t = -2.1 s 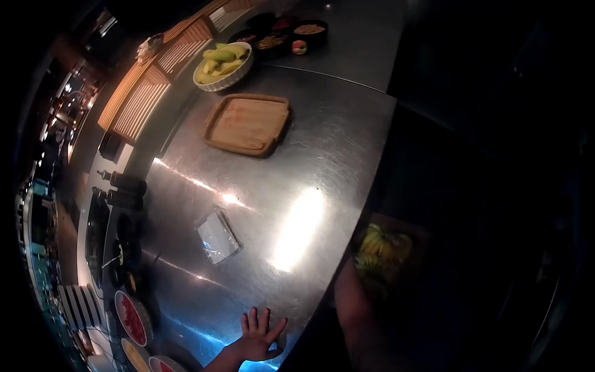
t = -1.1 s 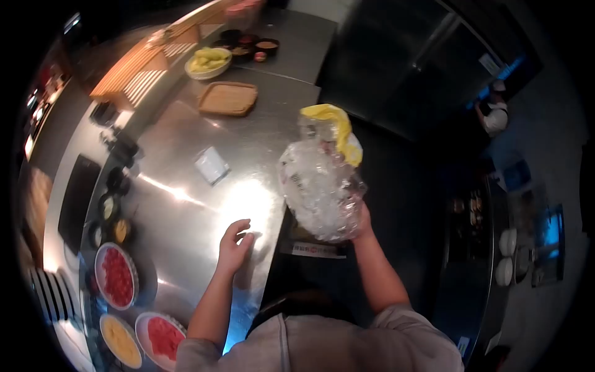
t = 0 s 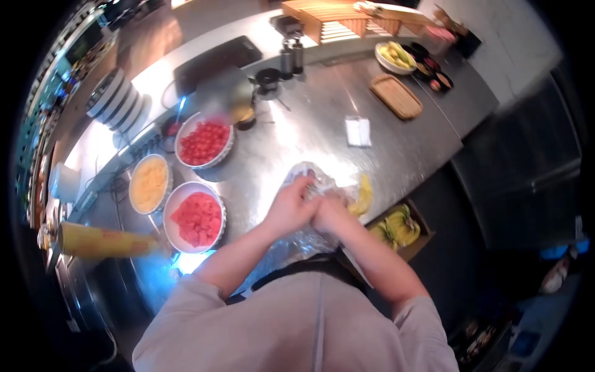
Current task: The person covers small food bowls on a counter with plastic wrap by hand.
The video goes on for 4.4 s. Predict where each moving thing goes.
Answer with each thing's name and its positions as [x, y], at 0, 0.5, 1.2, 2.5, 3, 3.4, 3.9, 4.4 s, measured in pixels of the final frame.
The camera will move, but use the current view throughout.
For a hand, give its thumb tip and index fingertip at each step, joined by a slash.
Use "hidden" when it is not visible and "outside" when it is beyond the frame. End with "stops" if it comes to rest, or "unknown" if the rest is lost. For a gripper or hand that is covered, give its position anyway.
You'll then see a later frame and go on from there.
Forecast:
clear plastic bag with yellow top: [314, 209] [313, 219] [320, 233] [305, 215] [282, 226] [294, 222] [314, 217] [309, 211]
bunch of crumpled plastic covers: hidden hidden hidden hidden hidden hidden [343, 150] [331, 147]
left hand: [317, 198]/[312, 181] [272, 203]/[271, 194] [234, 120]/[216, 106] [232, 148]/[222, 122] [258, 192]/[256, 162] [302, 238]/[304, 196] [297, 228]/[300, 206] [297, 229]/[302, 203]
right hand: [314, 211]/[310, 200] [312, 213]/[306, 200] [317, 232]/[314, 217] [316, 237]/[318, 230] [302, 226]/[305, 222] [324, 225]/[318, 217] [358, 154]/[357, 145] [351, 156]/[356, 151]

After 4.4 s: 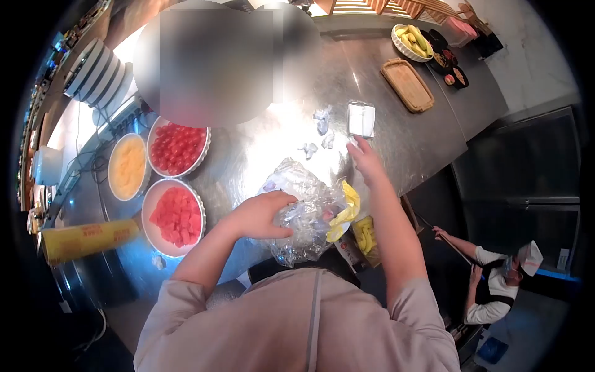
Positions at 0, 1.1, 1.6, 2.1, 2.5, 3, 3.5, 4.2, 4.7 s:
small black bowl of orange sauce: hidden [239, 86] [251, 105] [285, 130] stops
small black bowl of pale cream: [236, 59] [236, 59] [236, 59] [236, 59] [236, 59] [238, 56] [246, 95] [245, 115] [245, 115]
small black bowl of dark sauce: [265, 48] [265, 48] [265, 48] [265, 48] [265, 48] [265, 48] [265, 48] [268, 47] [279, 68]
left hand: [289, 230]/[294, 201] [250, 93]/[225, 67] [262, 117]/[243, 83] [293, 148]/[275, 110] [251, 86]/[243, 61] [237, 72]/[239, 44] [245, 110]/[251, 79] [269, 64]/[267, 28] [281, 84]/[278, 56]
right hand: [349, 144]/[355, 136] [309, 218]/[310, 197] [303, 209]/[307, 189] [303, 208]/[305, 190] [314, 217]/[318, 201] [316, 222]/[319, 205] [318, 222]/[320, 209] [318, 218]/[321, 205] [314, 222]/[318, 208]

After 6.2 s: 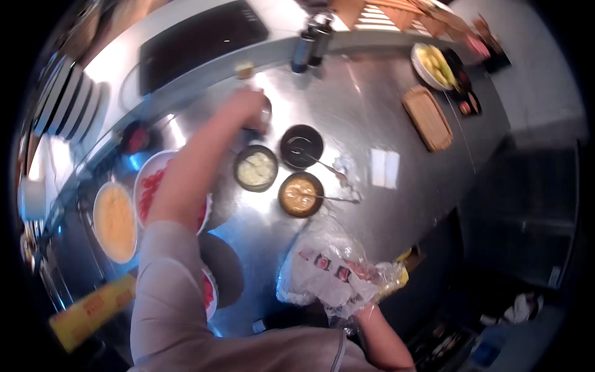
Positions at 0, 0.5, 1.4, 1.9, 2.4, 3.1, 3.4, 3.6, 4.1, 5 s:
clear plastic bag with yellow top: hidden hidden hidden [334, 282] [340, 285] [358, 291] [361, 295] [373, 300] [412, 101] [391, 133]
small black bowl of red sauce: [136, 138] [136, 138] [124, 133] [238, 207] [250, 243] stops
clear elastic plastic cover: hidden hidden hidden hidden hidden hidden hidden hidden [457, 323] [365, 308]
left hand: [263, 135]/[263, 93] [179, 118]/[167, 117] [130, 142]/[109, 113] [245, 234]/[238, 181] [287, 282]/[283, 256] [345, 316]/[370, 293] [333, 290]/[341, 280] [346, 280]/[352, 270] [368, 81]/[361, 82] [361, 310]/[363, 303]

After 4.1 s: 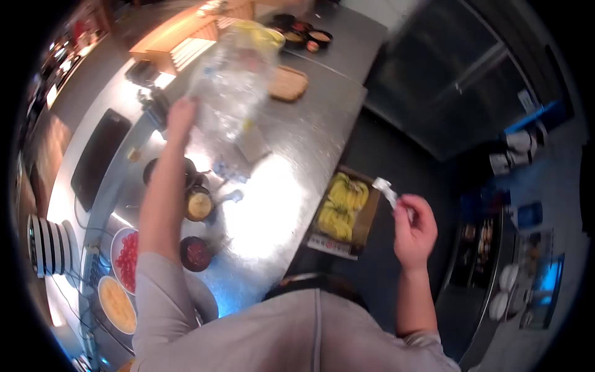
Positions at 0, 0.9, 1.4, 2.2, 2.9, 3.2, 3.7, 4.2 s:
clear plastic bag with yellow top: [234, 82] [219, 105] stops
clear elastic plastic cover: [386, 191] [277, 237] [271, 243] [260, 238] [268, 241] [266, 239] [264, 248] [198, 247]
left hand: [193, 98]/[192, 102] [273, 240]/[270, 233] [268, 245]/[267, 235] [260, 238]/[258, 236] [263, 249]/[261, 245] [256, 244]/[258, 242] [216, 243]/[223, 241] [136, 285]/[137, 238]
right hand: [399, 207]/[403, 198] [284, 242]/[285, 237] [276, 244]/[274, 238] [274, 245]/[266, 238] [270, 242]/[271, 238] [277, 234]/[276, 235] [316, 214]/[294, 196] [273, 212]/[246, 172]

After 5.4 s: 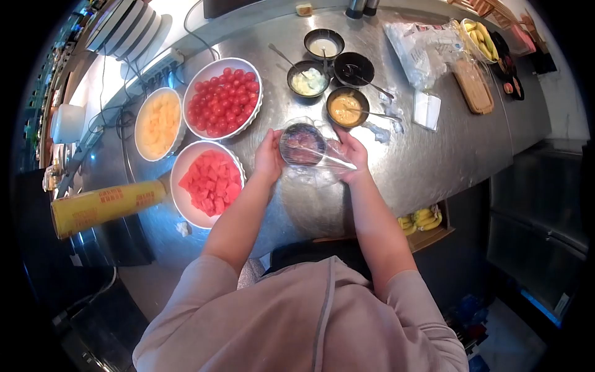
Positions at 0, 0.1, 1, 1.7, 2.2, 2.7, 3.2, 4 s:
small black bowl of red sauce: [302, 145] [302, 145] [340, 163] [352, 168] [358, 170] [416, 161] [421, 158] [421, 158]
clear elastic plastic cover: [311, 153] [312, 153] [346, 167] [361, 176] [357, 172] [416, 163] [421, 166] [425, 166]
clear elastic plastic cover: [377, 132] [377, 132] [377, 132] [377, 132] [377, 132] [377, 132] [377, 132] [357, 154]
left hand: [268, 129]/[285, 130] [270, 130]/[285, 133] [323, 150]/[327, 144] [330, 161]/[337, 150] [338, 174]/[342, 149] [338, 169]/[340, 153] [329, 171]/[331, 155] [332, 153]/[323, 130]
right hand: [348, 131]/[335, 122] [347, 129]/[331, 123] [362, 187]/[376, 150] [399, 190]/[396, 194] [366, 188]/[381, 154] [406, 178]/[415, 138] [443, 190]/[445, 183] [367, 161]/[364, 155]

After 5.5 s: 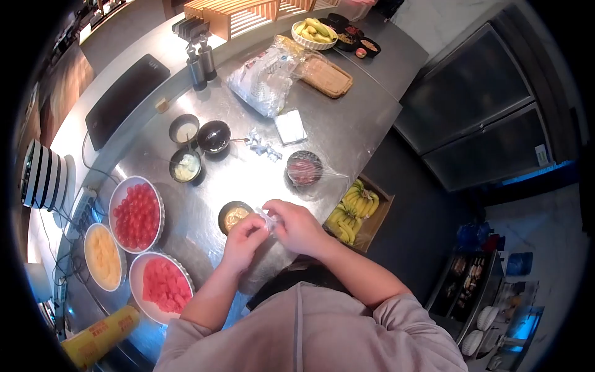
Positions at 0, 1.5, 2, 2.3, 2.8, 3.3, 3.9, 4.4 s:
clear elastic plastic cover: [267, 219] [225, 196] [252, 220] [250, 228] [246, 222] [245, 222] [255, 222] [258, 212]
left hand: [267, 228]/[268, 226] [133, 210]/[156, 156] [182, 190]/[206, 183] [195, 210]/[215, 204] [217, 208]/[222, 204] [216, 223]/[216, 216] [242, 236]/[225, 212] [258, 231]/[226, 199]
right hand: [279, 223]/[268, 210] [305, 171]/[291, 140] [301, 189]/[283, 174] [293, 199]/[272, 190] [270, 180]/[265, 180] [271, 219]/[273, 220] [285, 216]/[288, 220] [272, 156]/[270, 151]

